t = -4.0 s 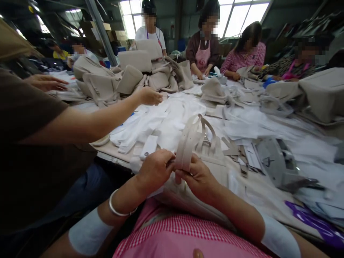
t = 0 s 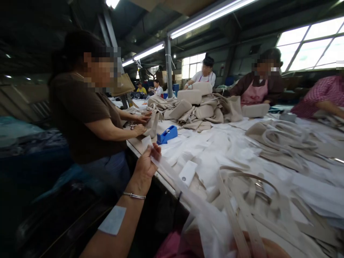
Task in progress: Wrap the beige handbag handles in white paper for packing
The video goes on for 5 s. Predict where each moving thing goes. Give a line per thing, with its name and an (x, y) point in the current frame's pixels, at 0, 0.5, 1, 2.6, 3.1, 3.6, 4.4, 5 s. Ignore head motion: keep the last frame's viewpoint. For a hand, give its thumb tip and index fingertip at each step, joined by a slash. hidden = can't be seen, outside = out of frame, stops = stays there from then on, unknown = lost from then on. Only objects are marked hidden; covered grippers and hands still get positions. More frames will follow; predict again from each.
beige handbag: hidden (248, 250) (255, 247) (254, 245) (247, 247) (241, 245) (253, 244) outside
white paper sleeve: (185, 193) (181, 184) (175, 169) (221, 223) (176, 195) (139, 172) (223, 204) (226, 220)

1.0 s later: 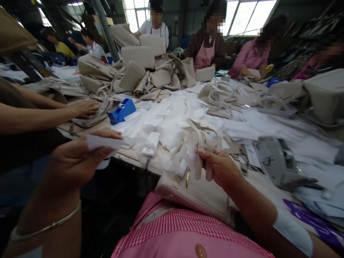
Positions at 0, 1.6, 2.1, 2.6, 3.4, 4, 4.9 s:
beige handbag: (198, 179) (197, 178) (194, 181) (190, 182) (197, 178) (210, 182) (204, 180)
white paper sleeve: (113, 145) (176, 174) (130, 170) (66, 165) (177, 159) (180, 170) (176, 175)
left hand: (117, 151)/(121, 148) (179, 183)/(177, 192) unknown
right hand: (199, 150)/(196, 153) (185, 159)/(180, 162) (206, 145)/(204, 148) (192, 153)/(190, 155) (197, 156)/(191, 157) (206, 149)/(203, 146) (213, 142)/(216, 151)

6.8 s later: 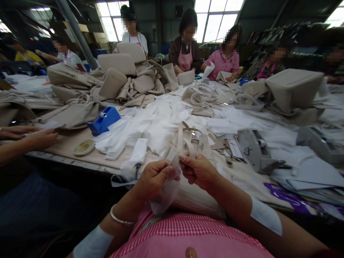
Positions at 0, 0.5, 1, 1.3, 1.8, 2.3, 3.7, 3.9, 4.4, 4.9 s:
beige handbag: (193, 186) (186, 179) (188, 184) (191, 180) (190, 179) (190, 183) (168, 193) (171, 190) (159, 202) (161, 204)
white paper sleeve: (168, 188) (165, 183) (162, 190) (163, 196) (165, 193) (158, 201) (124, 192) (118, 200) outside outside
left hand: (174, 168)/(177, 177) (156, 154)/(156, 142) (173, 164)/(173, 169) (176, 171)/(176, 175) (177, 171)/(176, 176) (177, 180)/(177, 187) (140, 165)/(141, 170) (140, 167)/(140, 170) (92, 179)/(98, 185) (37, 213)/(43, 227)
right hand: (180, 156)/(184, 165) (184, 158)/(187, 161) (191, 152)/(182, 160) (197, 142)/(186, 147) (185, 148)/(181, 153) (184, 145)/(175, 154) (137, 159)/(134, 156) (158, 133)/(148, 141) (131, 134)/(123, 144) (140, 142)/(136, 148)

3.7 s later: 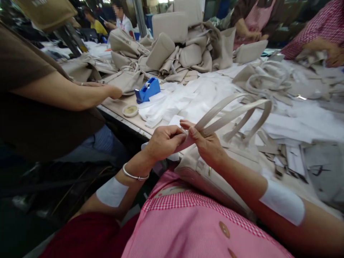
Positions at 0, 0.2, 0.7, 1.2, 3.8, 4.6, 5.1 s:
beige handbag: (212, 172) (214, 171) (214, 177) (210, 179) (202, 171) (228, 176) (233, 176)
white paper sleeve: (167, 154) (161, 158) (127, 184) (84, 203) (125, 174) (182, 157) (203, 151)
left hand: (185, 136)/(184, 141) (184, 138)/(183, 141) (158, 131)/(157, 138) (116, 143)/(117, 154) (104, 105)/(109, 112) (195, 140)/(195, 144) (211, 139)/(208, 144)
right hand: (190, 128)/(183, 125) (216, 107)/(198, 114) (191, 100)/(179, 109) (192, 112)/(186, 118) (159, 179)/(151, 181) (244, 117)/(237, 115) (251, 120)/(238, 121)

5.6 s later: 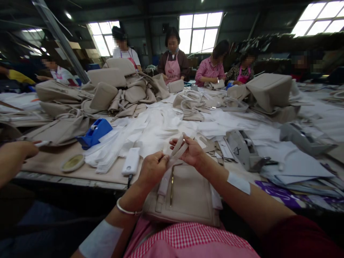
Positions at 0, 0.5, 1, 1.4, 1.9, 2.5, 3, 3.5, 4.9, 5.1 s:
beige handbag: (183, 190) (184, 192) (184, 192) (183, 191) (185, 190) (185, 190) (185, 189) (184, 189) (183, 189) (186, 173)
white paper sleeve: (167, 165) (174, 156) (175, 156) (175, 156) (174, 152) (177, 152) (178, 155) (176, 160) (172, 168) (176, 163)
left hand: (167, 157)/(167, 164) (170, 150)/(169, 156) (171, 151)/(170, 155) (172, 151)/(171, 154) (176, 150)/(174, 153) (176, 148)/(175, 151) (178, 150)/(176, 153) (177, 152)/(176, 155) (176, 156)/(178, 157) (176, 154)/(178, 157)
right hand: (182, 137)/(174, 142) (181, 140)/(176, 143) (179, 146)/(177, 150) (184, 149)/(180, 154) (185, 144)/(182, 143) (181, 145)/(179, 146) (180, 152)/(184, 155) (185, 156)/(185, 159) (194, 161)/(191, 163) (195, 161)/(189, 159)

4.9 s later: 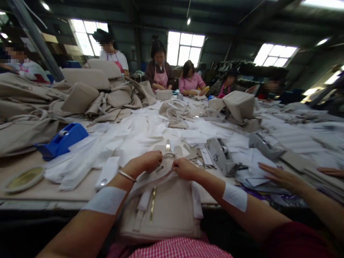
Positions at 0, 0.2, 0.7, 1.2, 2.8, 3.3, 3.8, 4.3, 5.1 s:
beige handbag: (164, 202) (168, 184) (171, 173) (167, 199) (161, 192) (167, 193) (174, 191) (173, 176) (171, 195)
white paper sleeve: (153, 179) (157, 174) (162, 167) (160, 170) (148, 177) (151, 164) (167, 157) (140, 131) (179, 150)
left hand: (158, 166)/(161, 167) (158, 165)/(160, 167) (159, 166)/(163, 167) (170, 165)/(167, 164) unknown
right hand: (176, 171)/(173, 173) (177, 171)/(172, 169) (176, 166)/(173, 161) (177, 166)/(175, 166) (145, 171)/(147, 166) (182, 134)/(174, 140) (167, 153)/(167, 155) (197, 125)/(195, 131) (176, 134)/(175, 137)

